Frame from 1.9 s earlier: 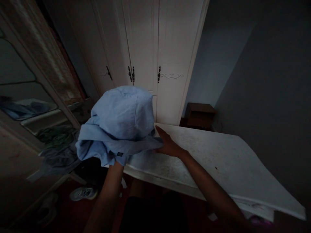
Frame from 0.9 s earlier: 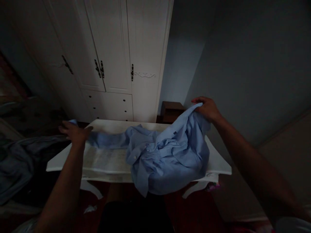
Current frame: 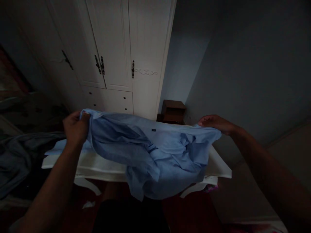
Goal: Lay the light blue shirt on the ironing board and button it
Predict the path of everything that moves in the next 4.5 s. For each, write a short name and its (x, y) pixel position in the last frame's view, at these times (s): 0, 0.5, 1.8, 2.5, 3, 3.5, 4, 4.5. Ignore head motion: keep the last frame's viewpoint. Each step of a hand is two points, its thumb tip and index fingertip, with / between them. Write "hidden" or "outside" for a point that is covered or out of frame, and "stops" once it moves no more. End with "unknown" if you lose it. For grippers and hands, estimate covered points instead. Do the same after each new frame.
light blue shirt: (155, 150) (146, 148) (149, 148) (150, 154) (148, 153) (147, 155) (147, 155) (144, 154)
left hand: (88, 113)/(90, 116) (117, 88)/(117, 92) unknown
right hand: (198, 124)/(200, 126) (184, 94)/(186, 96) (158, 152)/(152, 145) (178, 150)/(172, 139) (186, 132)/(184, 126) (176, 129)/(172, 119) (172, 149)/(170, 134) (167, 151)/(161, 142)

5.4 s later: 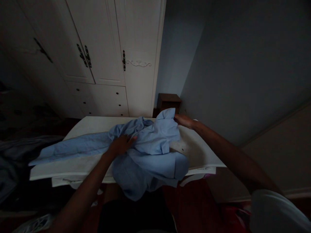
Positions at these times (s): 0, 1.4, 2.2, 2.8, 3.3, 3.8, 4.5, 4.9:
light blue shirt: (146, 152) (146, 147) (148, 151) (144, 151) (141, 151) (140, 149) (132, 156) (130, 154)
left hand: (135, 138)/(132, 136) (126, 109)/(126, 110) (132, 121)/(130, 120) (104, 129)/(99, 132) (93, 118)/(86, 118) (141, 158)/(134, 149) (90, 203)/(97, 195) (79, 218)/(78, 209)
right hand: (170, 115)/(170, 121) (179, 122)/(180, 123) (187, 136)/(185, 133) (174, 132)/(171, 127) (174, 122)/(172, 119) (166, 150)/(165, 147) (153, 179)/(149, 166) (160, 158)/(161, 150)

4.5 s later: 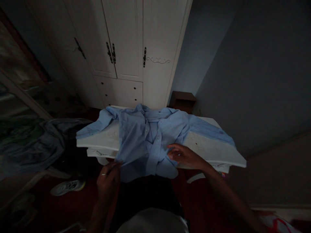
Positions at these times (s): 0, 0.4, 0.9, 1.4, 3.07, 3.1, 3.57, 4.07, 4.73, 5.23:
left hand: (119, 168)/(123, 164) (110, 178)/(108, 173) (119, 160)/(120, 160) (102, 166)/(102, 168) (105, 171)/(103, 167) (105, 169)/(103, 165) (131, 105)/(133, 105) (144, 107)/(143, 105) (147, 108)/(144, 104) (145, 104)/(145, 102)
right hand: (169, 159)/(165, 149) (175, 146)/(175, 140) (177, 145)/(183, 148) (189, 149)/(188, 148) (198, 177)/(198, 177) (199, 173)/(198, 173) (185, 114)/(184, 114) (172, 109)/(171, 109) (167, 107)/(166, 104) (168, 119)/(165, 121)

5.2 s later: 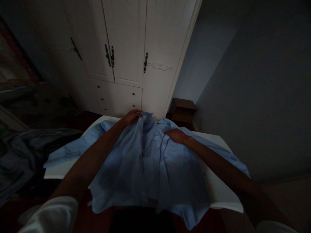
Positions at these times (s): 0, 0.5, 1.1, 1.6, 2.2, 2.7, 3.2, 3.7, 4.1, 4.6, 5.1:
light blue shirt: (152, 163) (153, 165) (153, 165) (152, 164) (152, 167) (152, 176) stops
left hand: (143, 117)/(144, 114) (151, 136)/(149, 131) (147, 148)/(145, 148) (139, 210)/(134, 210) (147, 198)/(145, 198) (137, 232)/outside outside/(136, 225) (136, 227)/(136, 207) (138, 229)/(141, 221) (136, 226)/(140, 225) (141, 224)/(142, 226)
right hand: (170, 137)/(165, 138) (163, 135)/(160, 133) (166, 157)/(163, 150) (167, 203)/(171, 209) (163, 213)/(165, 216) (163, 221)/(167, 225) outside/(156, 224) (156, 230)/(157, 212) outside/(152, 218) (157, 228)/(151, 230) (150, 229)/(143, 230)

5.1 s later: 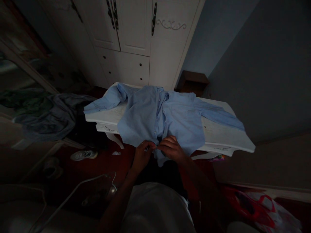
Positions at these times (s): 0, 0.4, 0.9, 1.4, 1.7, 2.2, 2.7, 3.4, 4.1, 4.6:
right hand: (160, 148)/(156, 149) (161, 146)/(157, 146) (160, 146)/(156, 145) (159, 147)/(156, 145) (157, 145)/(155, 145) (156, 143)/(155, 143) (160, 143)/(156, 143) (160, 141)/(157, 144) (159, 141)/(155, 139) (158, 146)/(157, 145)

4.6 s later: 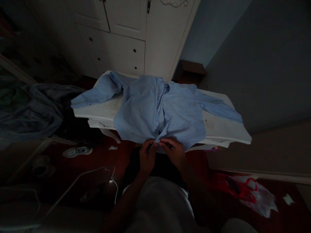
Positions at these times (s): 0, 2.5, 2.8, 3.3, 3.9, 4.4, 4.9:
light blue shirt: (160, 111) (160, 122) (161, 119) (160, 117) (160, 116) stops
left hand: (156, 143)/(157, 143) (115, 143)/(113, 142) (120, 148)/(118, 147) (117, 152)/(114, 147) (138, 149)/(135, 146) (155, 132)/(155, 128) (158, 128)/(161, 128)

